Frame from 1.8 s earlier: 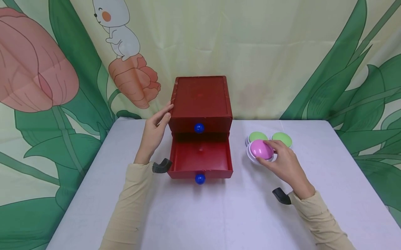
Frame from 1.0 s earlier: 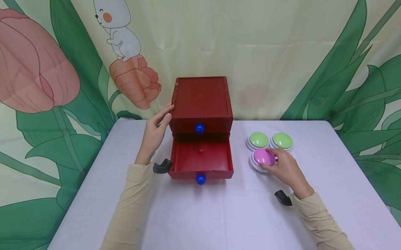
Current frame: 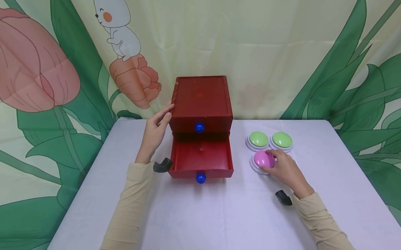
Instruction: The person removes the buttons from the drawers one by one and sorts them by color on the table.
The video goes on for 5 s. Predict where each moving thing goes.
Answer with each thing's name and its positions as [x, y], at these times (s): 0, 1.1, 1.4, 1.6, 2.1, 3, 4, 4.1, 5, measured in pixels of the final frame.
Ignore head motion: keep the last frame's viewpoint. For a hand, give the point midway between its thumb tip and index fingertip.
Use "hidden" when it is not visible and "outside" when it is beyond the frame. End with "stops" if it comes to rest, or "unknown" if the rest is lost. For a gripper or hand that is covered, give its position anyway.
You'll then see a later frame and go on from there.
right hand: [267, 160] [255, 149] [249, 151] [245, 154] [232, 163] [215, 179] [201, 183] [201, 182] [208, 187]

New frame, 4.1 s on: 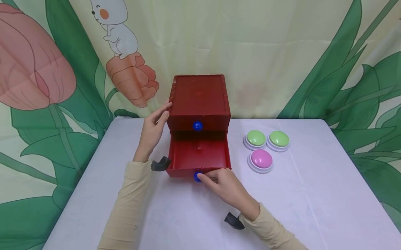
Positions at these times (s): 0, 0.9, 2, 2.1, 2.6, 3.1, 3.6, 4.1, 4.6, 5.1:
red drawer with blue knob: [199, 158] [199, 157] [199, 154] [199, 153] [199, 152] [198, 152] [198, 149] [198, 147] [198, 144] [198, 142]
right hand: [199, 181] [206, 186] [205, 180] [205, 179] [206, 175] [205, 175] [203, 170] [199, 163] [198, 156] [199, 151]

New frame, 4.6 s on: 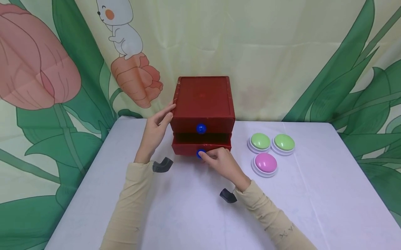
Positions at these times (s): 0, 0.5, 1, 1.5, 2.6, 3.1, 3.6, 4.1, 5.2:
right hand: [201, 158] [202, 153] [202, 150] [202, 147] [208, 152] [205, 153] [204, 156] [205, 157] [204, 164]

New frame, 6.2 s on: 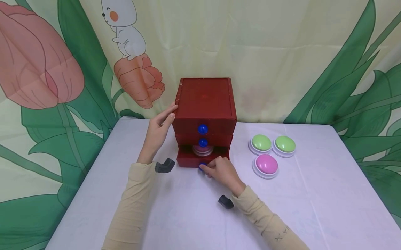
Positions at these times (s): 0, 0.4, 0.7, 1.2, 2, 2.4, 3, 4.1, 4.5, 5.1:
red drawer with blue knob: [203, 158] [203, 159] [204, 161] [203, 163] [203, 166] stops
pink button with white base: [203, 150] [203, 150] [203, 150] [203, 150] [203, 150] [203, 150] [203, 150] [203, 150] [203, 150] [202, 158]
right hand: [205, 172] [205, 176] [205, 177] [204, 179] [204, 187] [204, 188] [206, 185] [206, 168] [204, 163] [201, 160]

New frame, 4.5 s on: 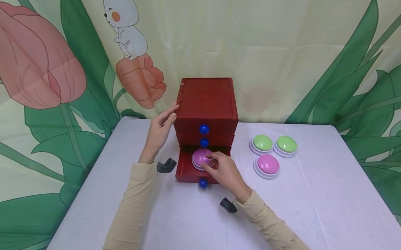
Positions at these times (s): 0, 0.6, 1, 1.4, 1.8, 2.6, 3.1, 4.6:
pink button with white base: [203, 159] [203, 158] [203, 158] [203, 158] [203, 158] [203, 158] [205, 159] [222, 160]
right hand: [205, 163] [203, 160] [202, 159] [203, 159] [203, 159] [203, 159] [205, 159] [222, 162]

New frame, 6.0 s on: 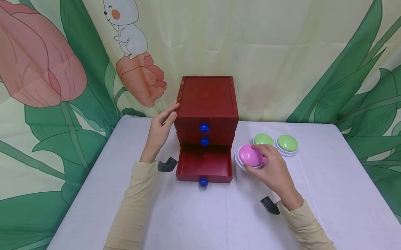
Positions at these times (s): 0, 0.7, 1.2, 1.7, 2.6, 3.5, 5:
pink button with white base: [249, 157] [265, 156] [276, 156] [287, 157] [297, 161] [296, 167] [295, 166]
right hand: [251, 158] [268, 155] [279, 155] [291, 156] [301, 160] [298, 165] [290, 156]

